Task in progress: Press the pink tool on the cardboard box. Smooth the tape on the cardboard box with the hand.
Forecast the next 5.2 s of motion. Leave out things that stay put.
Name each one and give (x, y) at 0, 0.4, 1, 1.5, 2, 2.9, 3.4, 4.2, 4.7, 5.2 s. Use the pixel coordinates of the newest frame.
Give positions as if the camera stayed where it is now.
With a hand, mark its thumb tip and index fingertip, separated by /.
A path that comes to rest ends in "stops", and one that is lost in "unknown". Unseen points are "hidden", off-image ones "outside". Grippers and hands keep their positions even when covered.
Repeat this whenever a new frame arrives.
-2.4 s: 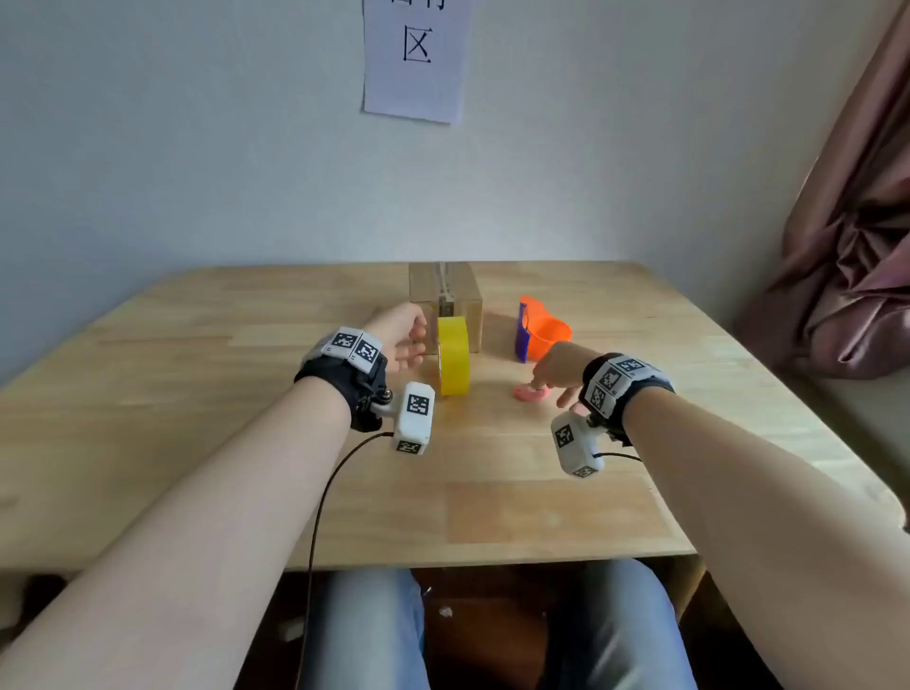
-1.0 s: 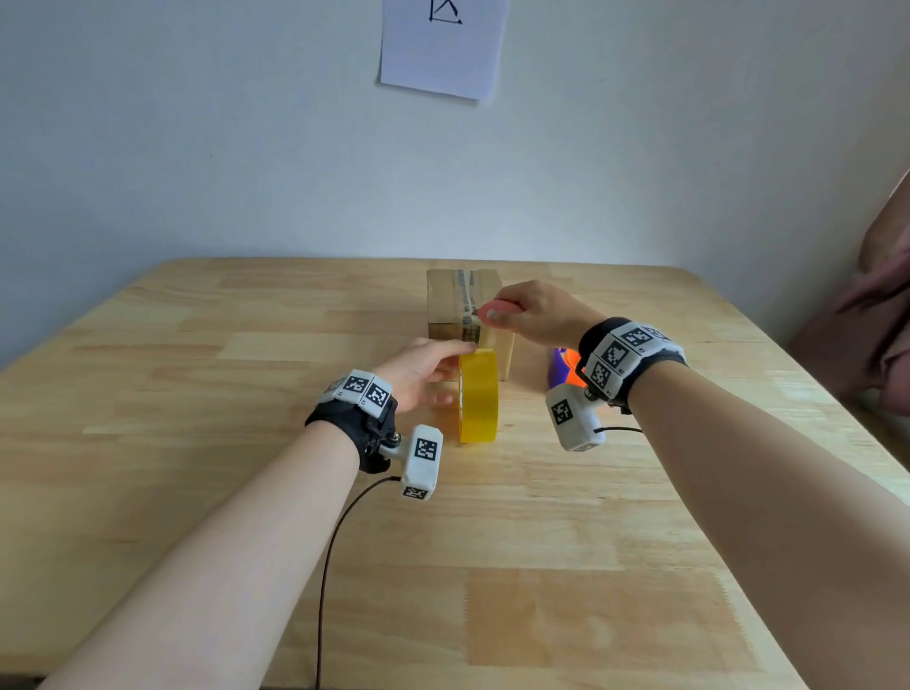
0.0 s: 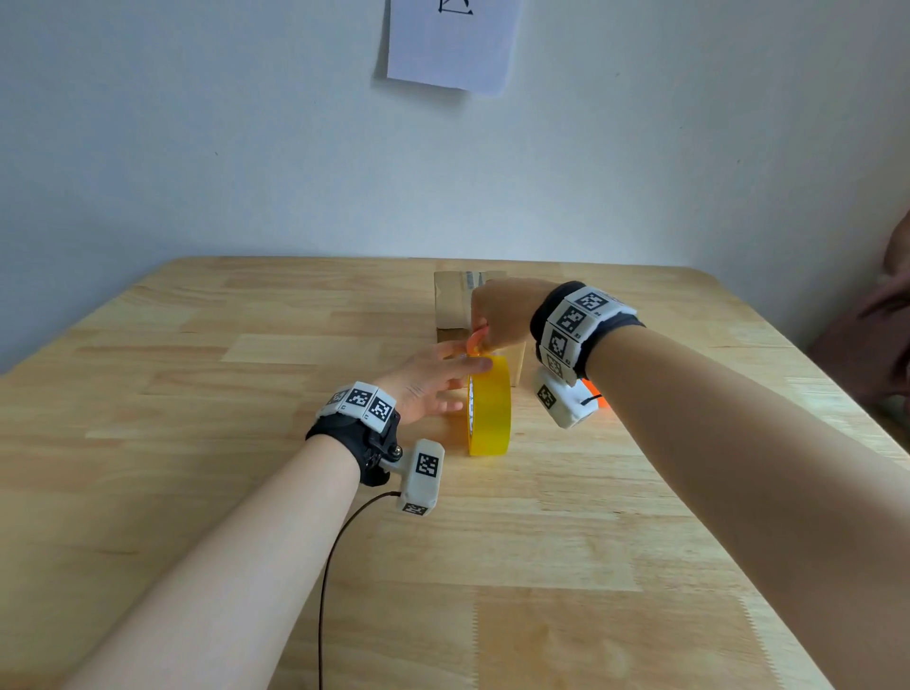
yellow tape roll: (489, 405) (489, 406) (489, 407) (491, 408) (494, 407) (493, 408) (493, 408) (493, 410) (493, 414) (558, 399)
small round pink cutter: (478, 343) (482, 341) (516, 340) (483, 339) (494, 342) (489, 340) (494, 341) (553, 408) (565, 438) (565, 438)
left hand: (493, 368)/(485, 351) (493, 368)/(485, 352) (494, 370)/(486, 352) (501, 371)/(486, 346) (506, 373)/(491, 350) (503, 373)/(487, 339) (505, 371)/(486, 338) (495, 373)/(482, 340) (495, 375)/(480, 347) (483, 342)/(483, 353)
right hand: (470, 345)/(497, 347) (474, 347)/(501, 349) (508, 349)/(526, 344) (475, 344)/(489, 351) (488, 345)/(502, 346) (481, 343)/(493, 346) (491, 343)/(507, 349) (543, 410)/(568, 407) (524, 366)/(547, 402) (525, 352)/(538, 364)

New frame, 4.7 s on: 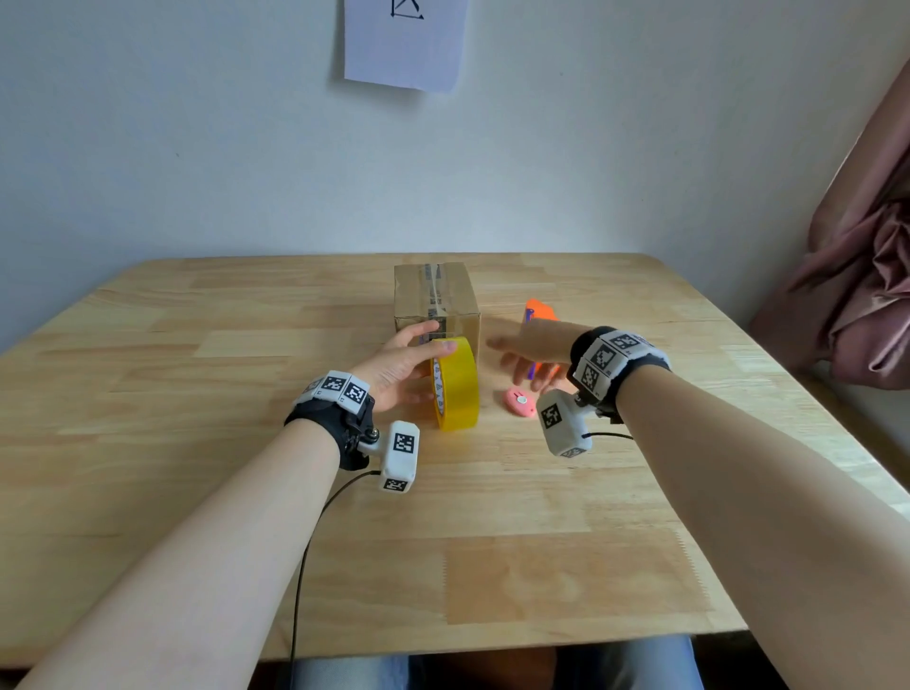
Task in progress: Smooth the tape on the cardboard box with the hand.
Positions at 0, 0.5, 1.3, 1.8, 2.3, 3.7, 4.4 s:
yellow tape roll: (455, 384) (511, 365) (621, 418) (630, 390) stops
left hand: (457, 350)/(443, 328) (445, 321)/(446, 332) (451, 336)/(448, 340) (451, 344)/(445, 350) (450, 341)/(445, 352) (424, 313)/(417, 333) (427, 310)/(417, 335)
right hand: (484, 342)/(507, 375) (481, 326)/(496, 339) (559, 383)/(591, 389) (452, 321)/(445, 319) (433, 328)/(449, 328) (439, 359)/(452, 325) (423, 346)/(456, 320)

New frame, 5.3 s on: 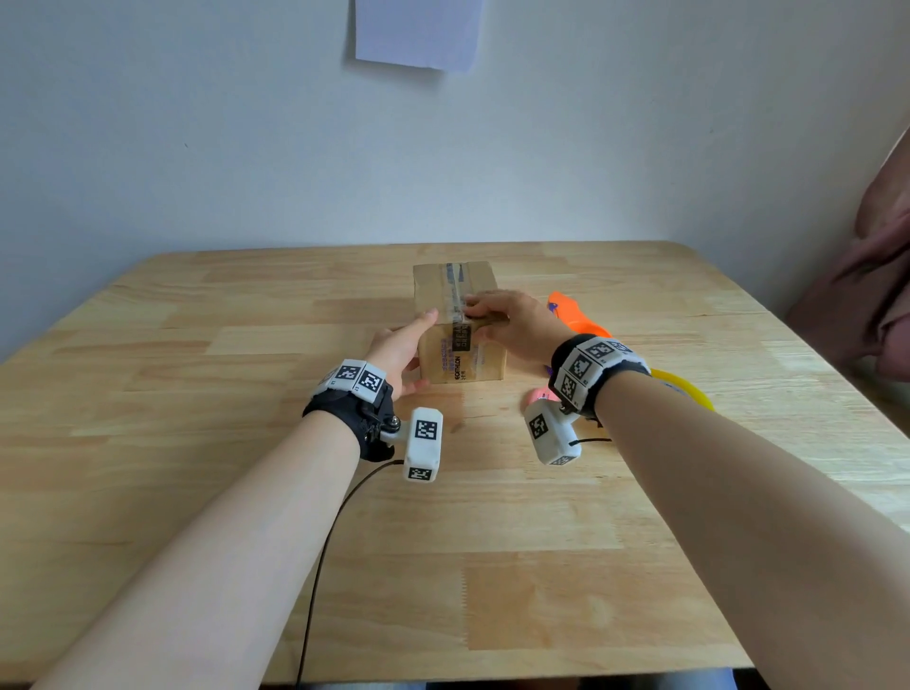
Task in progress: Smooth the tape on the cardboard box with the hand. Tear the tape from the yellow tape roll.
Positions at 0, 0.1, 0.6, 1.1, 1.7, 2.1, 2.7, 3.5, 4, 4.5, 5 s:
yellow tape roll: (673, 394) (673, 394) (656, 444) (603, 390) (494, 416) (489, 405) (474, 423) (470, 414) (474, 412) stops
left hand: (442, 310)/(426, 332) (438, 308)/(426, 330) (467, 321)/(435, 345) (548, 341)/(536, 356) (502, 377)/(497, 371) (494, 367)/(491, 364) (473, 423)/(493, 392) (495, 383)/(498, 384) (496, 380)/(490, 375) stops
right hand: (481, 334)/(467, 316) (485, 322)/(465, 318) (595, 421)/(617, 374) (567, 329)/(582, 299) (496, 359)/(495, 344) (501, 364)/(504, 363) (457, 365)/(465, 364) (487, 348)/(486, 348) (483, 359)/(481, 354) stops

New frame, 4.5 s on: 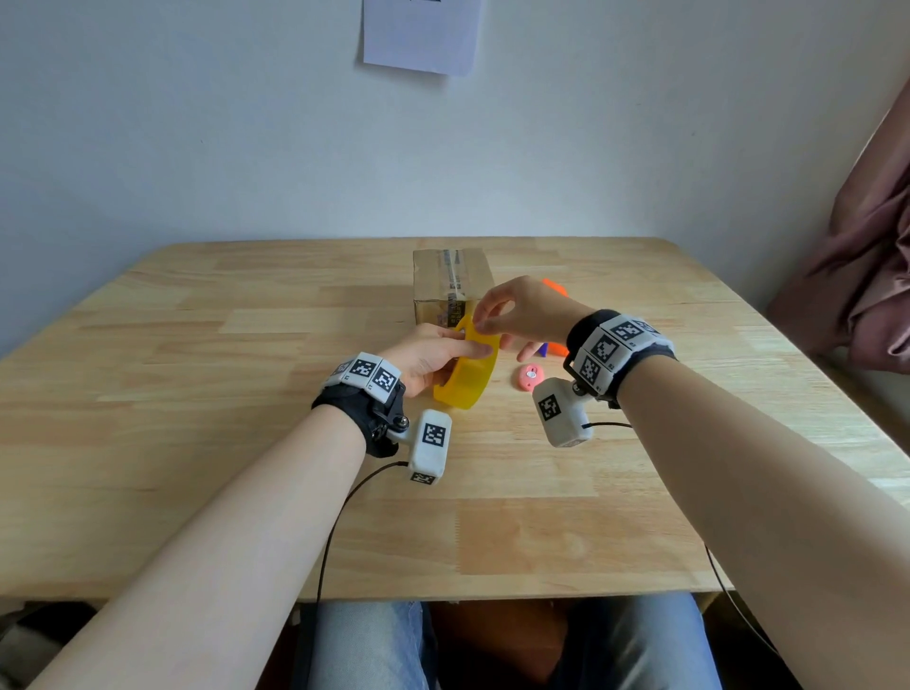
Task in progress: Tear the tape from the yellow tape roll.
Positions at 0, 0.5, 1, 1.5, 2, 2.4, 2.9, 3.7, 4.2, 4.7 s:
left hand: (490, 355)/(487, 350) (488, 354)/(484, 349) (489, 350)/(486, 348) (488, 347)/(485, 346) (476, 348)/(477, 348) (474, 349)/(475, 347) (480, 350)/(479, 350) (479, 345)/(478, 344) (477, 344)/(477, 344) (466, 335)/(468, 342)
right hand: (476, 327)/(474, 327) (474, 326)/(473, 324) (478, 324)/(476, 319) (478, 326)/(476, 320) (469, 324)/(468, 320) (467, 327)/(465, 324) (473, 331)/(473, 328) (481, 309)/(479, 315) (477, 322)/(483, 320) (485, 319)/(488, 305)

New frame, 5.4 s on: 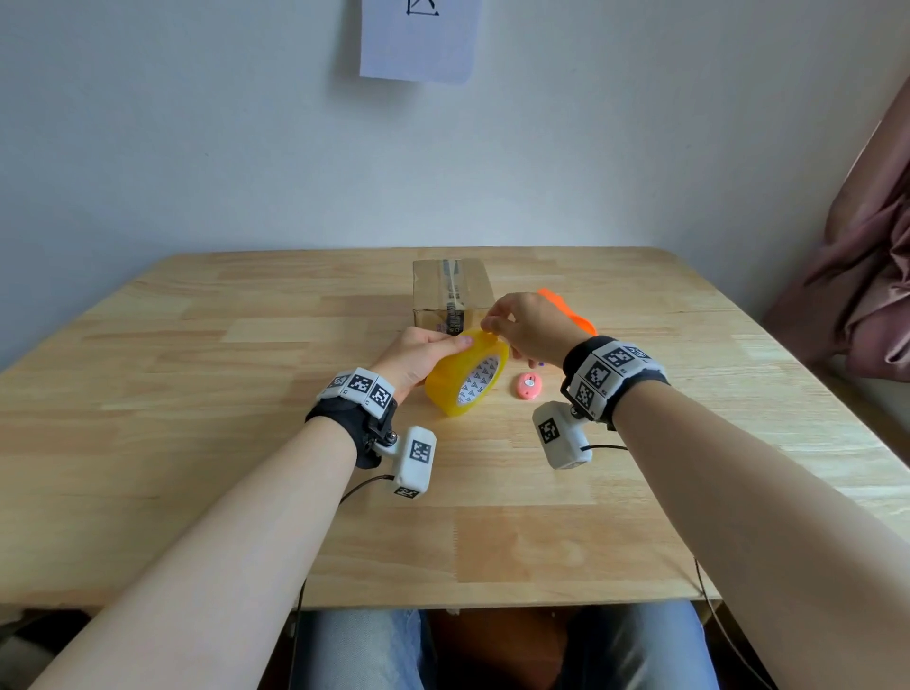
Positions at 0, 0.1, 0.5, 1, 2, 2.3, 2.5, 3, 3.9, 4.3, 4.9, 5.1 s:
yellow tape roll: (468, 371) (470, 371) (477, 371) (486, 379) (487, 389) stops
left hand: (474, 338)/(471, 349) (475, 337)/(472, 350) (491, 327)/(477, 348) (503, 329)/(480, 317) (489, 329)/(480, 327) (489, 332)/(487, 327) (495, 337)/(494, 328) (500, 334)/(498, 327) (498, 321)/(499, 321) (496, 324)/(495, 323) (493, 326)/(491, 322) (493, 342)/(484, 338)
right hand: (490, 317)/(491, 326) (493, 316)/(493, 327) (501, 311)/(505, 322) (490, 299)/(496, 304) (498, 328)/(483, 281) (498, 329)/(479, 284) (500, 329)/(481, 283) (501, 330)/(484, 285) (492, 339)/(493, 335) (496, 330)/(497, 333) stops

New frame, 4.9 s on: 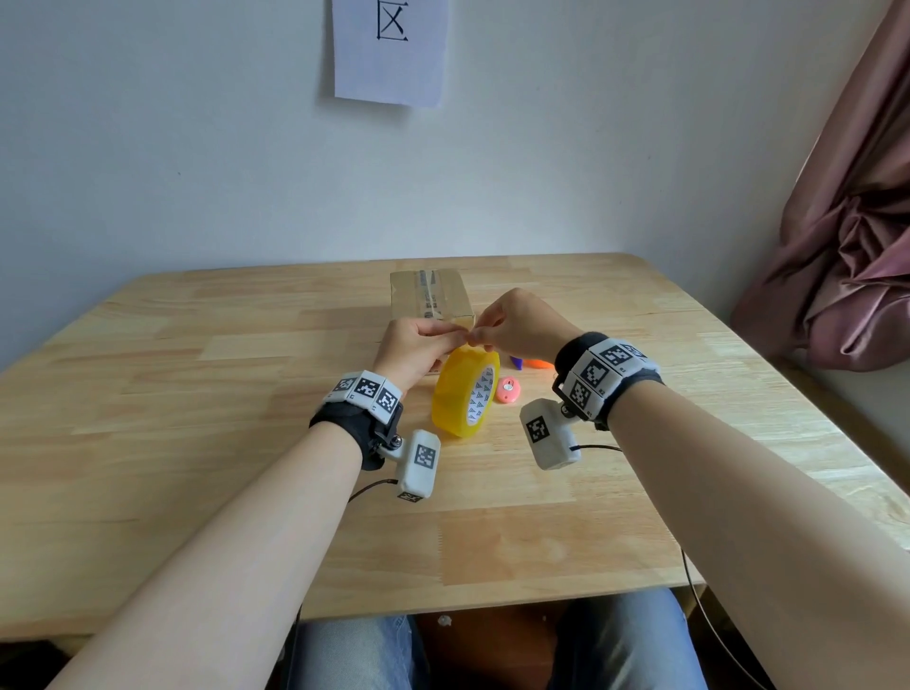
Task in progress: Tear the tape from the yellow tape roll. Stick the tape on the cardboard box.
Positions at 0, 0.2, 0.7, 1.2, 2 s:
yellow tape roll: (466, 391) (467, 392) (467, 397) (586, 330) hidden
left hand: (468, 333)/(467, 329) (469, 348)/(460, 345) (466, 366)/(461, 370) (499, 289)/(496, 298) (402, 291)/(402, 277)
right hand: (467, 334)/(472, 343) (469, 333)/(471, 341) (462, 347)/(487, 374) (550, 313)/(575, 309) (531, 290)/(537, 303)

